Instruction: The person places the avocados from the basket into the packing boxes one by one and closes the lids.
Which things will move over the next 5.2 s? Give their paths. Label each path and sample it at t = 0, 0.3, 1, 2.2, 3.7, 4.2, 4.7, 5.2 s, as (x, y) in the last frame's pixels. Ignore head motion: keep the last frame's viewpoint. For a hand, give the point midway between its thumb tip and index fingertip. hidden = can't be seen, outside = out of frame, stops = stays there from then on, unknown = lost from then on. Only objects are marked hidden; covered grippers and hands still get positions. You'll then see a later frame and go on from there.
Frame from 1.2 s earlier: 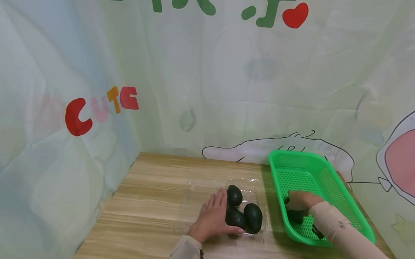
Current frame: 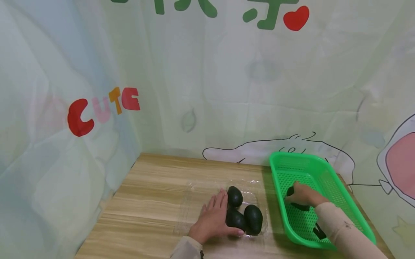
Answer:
dark green avocado: (298, 199) (298, 195) (299, 190) (261, 193) (250, 194) (249, 199) stops
right hand: (280, 191) (281, 187) (282, 186) (246, 191) (239, 189) stops

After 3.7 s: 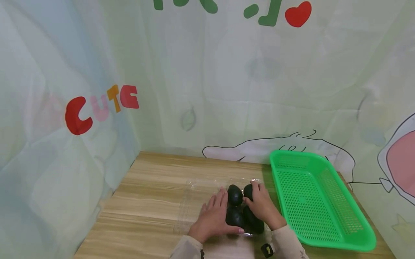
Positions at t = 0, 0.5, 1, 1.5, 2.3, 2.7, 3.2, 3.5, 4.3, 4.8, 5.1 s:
dark green avocado: (250, 193) (249, 197) (250, 197) (251, 197) stops
clear plastic clamshell box: (224, 207) (224, 207) (224, 207) (224, 207) (224, 207) (224, 207) (224, 207) (224, 207) (226, 204) (242, 205) (243, 204)
left hand: (227, 208) (227, 207) (227, 207) (226, 207) (224, 203) (216, 208) (208, 225) (204, 235) (190, 209) (224, 206) (235, 212)

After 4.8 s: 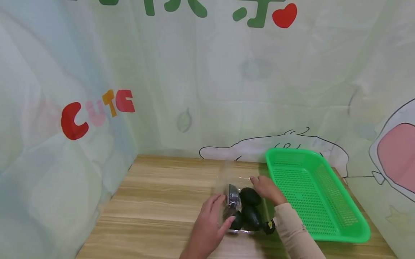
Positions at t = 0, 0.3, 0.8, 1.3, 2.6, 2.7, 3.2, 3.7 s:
left hand: (221, 204) (232, 210) (238, 218) (238, 220) (235, 223) stops

